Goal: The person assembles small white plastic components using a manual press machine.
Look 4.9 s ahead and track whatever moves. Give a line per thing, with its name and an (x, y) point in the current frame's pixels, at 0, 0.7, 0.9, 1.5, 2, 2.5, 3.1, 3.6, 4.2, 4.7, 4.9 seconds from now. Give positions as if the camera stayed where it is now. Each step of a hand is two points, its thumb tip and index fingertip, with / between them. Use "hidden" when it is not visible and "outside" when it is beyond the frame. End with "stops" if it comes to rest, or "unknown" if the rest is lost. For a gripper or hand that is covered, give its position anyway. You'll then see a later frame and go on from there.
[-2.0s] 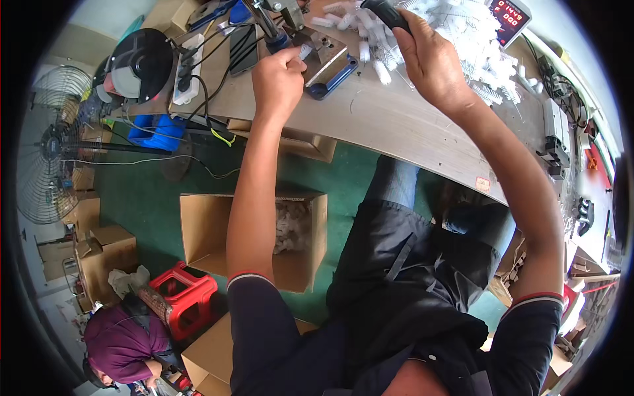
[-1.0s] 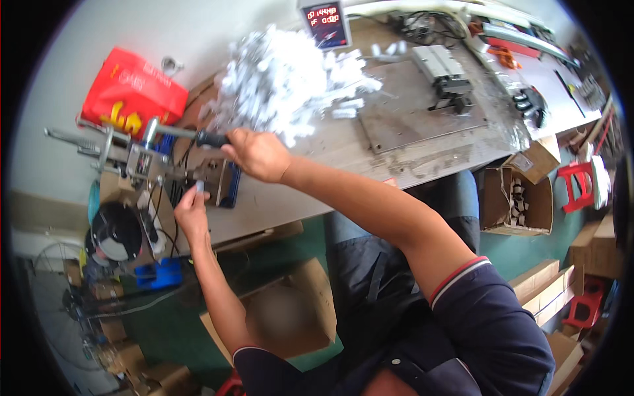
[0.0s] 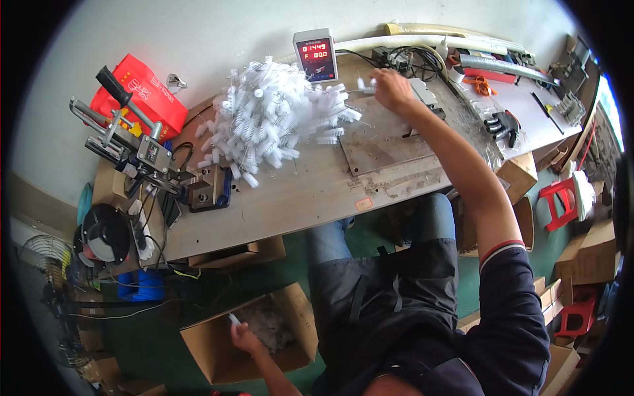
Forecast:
small white bristle brush: hidden (369, 97) (365, 97) (364, 87) (355, 106) (413, 137) (429, 135) (429, 134) (428, 131) (428, 132) (423, 132)
left hand: (237, 324)/(236, 320) (273, 339)/(266, 338) (276, 338)/(269, 337) (279, 333)/(272, 333) (269, 323)/(263, 320) (287, 293)/(287, 288) (367, 157)/(369, 150) unknown
right hand: (379, 84)/(372, 77) (378, 88)/(356, 77) (371, 90)/(353, 87) (372, 91)/(372, 85) (364, 110)/(364, 108) (419, 150)/(420, 151) (432, 147)/(434, 150) (433, 144)/(434, 147) (432, 138)/(435, 144) stops

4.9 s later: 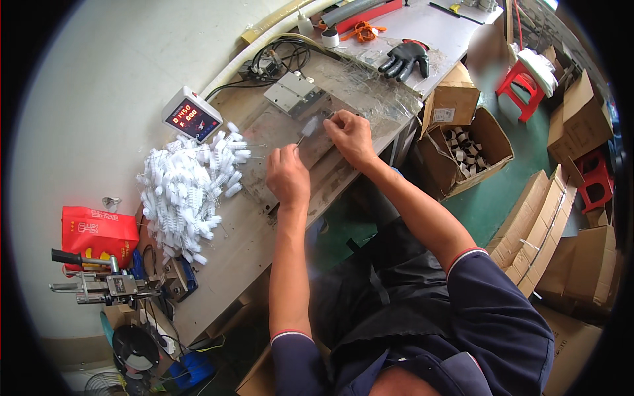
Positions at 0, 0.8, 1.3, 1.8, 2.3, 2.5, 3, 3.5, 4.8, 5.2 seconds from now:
small white bristle brush: (310, 127) (311, 155) (246, 162) (252, 159) (239, 163) (240, 162) (235, 169) (234, 168) (301, 141) (303, 148)
small white bristle brush: hidden hidden hidden hidden (278, 121) (325, 131) (325, 123) (323, 122) (313, 129) (314, 134)
left hand: (297, 150)/(295, 147) (299, 162)/(300, 155) (251, 173)/(249, 171) (255, 171)/(252, 171) (245, 174)/(243, 172) (245, 173)/(245, 172) (242, 177)/(245, 176) (241, 178)/(243, 177) (295, 153)/(292, 149) (297, 158)/(293, 155)
right hand: (327, 123)/(331, 125) (316, 145)/(313, 144) (252, 114)/(242, 111) (247, 119)/(241, 122) (290, 131)/(294, 130) (336, 143)/(342, 145) (335, 131)/(340, 132) (333, 130)/(337, 130) (330, 118)/(332, 123) (321, 125)/(321, 132)

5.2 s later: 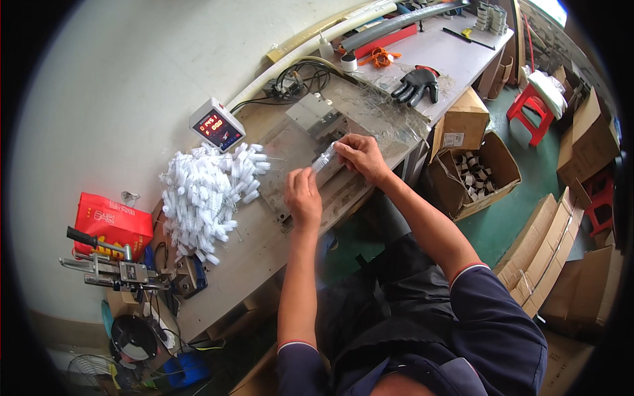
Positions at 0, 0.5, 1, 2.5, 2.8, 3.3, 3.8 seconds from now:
small white bristle brush: (319, 164) (333, 169) hidden hidden hidden hidden hidden
small white bristle brush: (329, 152) (336, 163) hidden hidden hidden hidden hidden
bunch of white bristle brushes: hidden hidden (245, 194) (246, 194) (248, 193) (286, 171) (321, 157)
small white bristle brush: hidden hidden (278, 145) (338, 142) stops
left hand: (312, 173)/(309, 170) (324, 174)/(323, 167) (251, 198)/(252, 196) (255, 197)/(243, 189) (257, 194)/(245, 188) (293, 173)/(286, 174) (319, 163)/(314, 158)
right hand: (336, 145)/(336, 151) (332, 155)/(335, 160) (280, 149)/(281, 147) (349, 150)/(356, 152) (347, 150)/(351, 151) (341, 149)/(347, 151) (340, 147)/(345, 149)

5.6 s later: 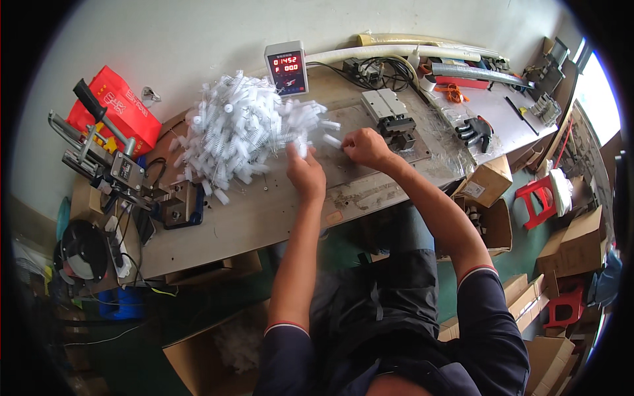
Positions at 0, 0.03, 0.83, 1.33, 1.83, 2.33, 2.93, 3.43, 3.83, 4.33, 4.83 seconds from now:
bunch of white bristle brushes: (301, 146) (303, 146) (307, 147) (308, 147) (307, 148) (331, 144) (381, 146) (375, 162) (387, 173) (301, 149) (310, 145)
small white bristle brush: (332, 141) (335, 142) (401, 147) (400, 144) (401, 145) (397, 141) (398, 138) (392, 151) (391, 164) hidden hidden
left hand: (305, 149)/(301, 145) (306, 150)/(301, 144) (312, 153)/(310, 148) (312, 148)/(309, 149) (309, 154)/(306, 147) (332, 152)/(328, 143) (375, 153)/(371, 144) (363, 166)/(369, 153) (372, 169)/(382, 160) (307, 153)/(301, 146) (311, 147)/(306, 144)
right hand: (348, 147)/(346, 148) (350, 148)/(348, 149) (408, 162)/(411, 165) (406, 158)/(409, 162) (406, 155)/(408, 158) (400, 150)/(404, 156) (400, 149)/(404, 154) (401, 155)/(398, 145) (396, 159)/(391, 158) (343, 134)/(340, 126) (343, 150)/(341, 140)

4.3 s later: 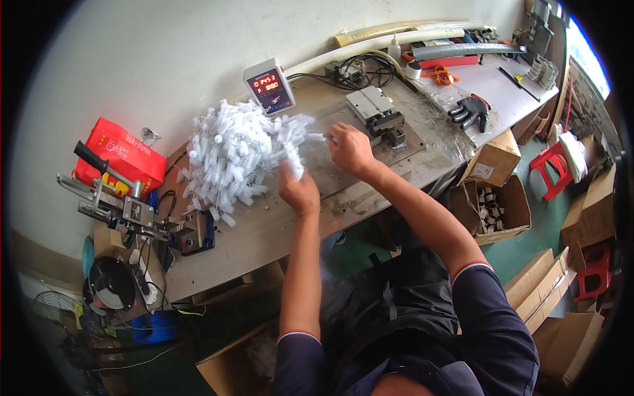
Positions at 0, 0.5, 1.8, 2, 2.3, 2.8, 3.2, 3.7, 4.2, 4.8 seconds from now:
bunch of white bristle brushes: (294, 163) (302, 158) (292, 162) (291, 162) (293, 161) (297, 163) (301, 162) (302, 162) (372, 148) (356, 146)
small white bristle brush: hidden (330, 151) (332, 164) (348, 168) (398, 148) (391, 138) (392, 137) (390, 136) (387, 137) (372, 135)
left hand: (301, 167)/(294, 160) (303, 161)/(298, 158) (296, 159)/(294, 161) (295, 159)/(295, 162) (298, 158)/(298, 162) (300, 159)/(300, 161) (304, 162)/(301, 161) (305, 162)/(300, 162) (363, 154)/(361, 148) (361, 156)/(361, 157)
right hand: (332, 142)/(328, 134) (335, 158)/(332, 147) (345, 166)/(347, 163) (359, 174)/(365, 173) (402, 158)/(405, 159) (397, 147)/(400, 148) (398, 145)/(401, 146) (394, 141)/(400, 146) stops

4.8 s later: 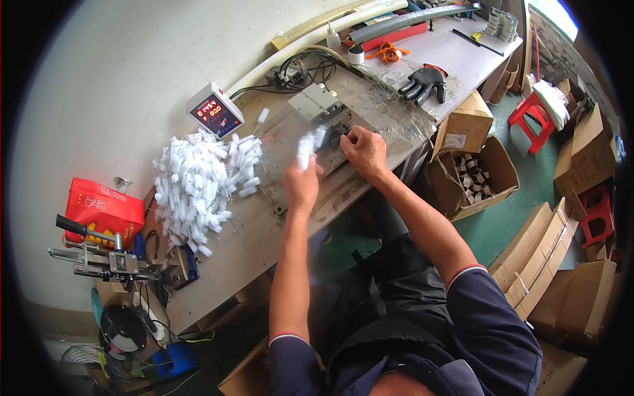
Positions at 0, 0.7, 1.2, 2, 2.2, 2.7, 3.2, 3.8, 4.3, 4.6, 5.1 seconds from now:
bunch of white bristle brushes: (305, 150) (232, 188) (247, 179) (242, 181) (243, 181) (242, 181) (263, 175) (332, 142) (267, 168) (239, 188) (234, 195)
small white bristle brush: (263, 116) (263, 116) (257, 111) (343, 140) (341, 138) (340, 136) (336, 134) (337, 128) (273, 146) hidden hidden
left hand: (313, 160)/(314, 160) (242, 182)/(246, 180) (251, 178)/(255, 177) (249, 177)/(251, 177) (249, 177)/(251, 177) (247, 180)/(248, 178) (265, 178)/(262, 169) (323, 156)/(320, 147) (281, 166)/(286, 166) (247, 182)/(253, 179) (238, 190)/(239, 187)
right hand: (343, 138)/(350, 141) (272, 128)/(278, 128) (263, 113)/(266, 112) (356, 151)/(360, 151) (354, 149)/(358, 149) (353, 146)/(357, 146) (345, 139)/(352, 143) (343, 140)/(349, 143) (335, 145)/(343, 148) (293, 158)/(298, 158) (246, 165)/(249, 158)

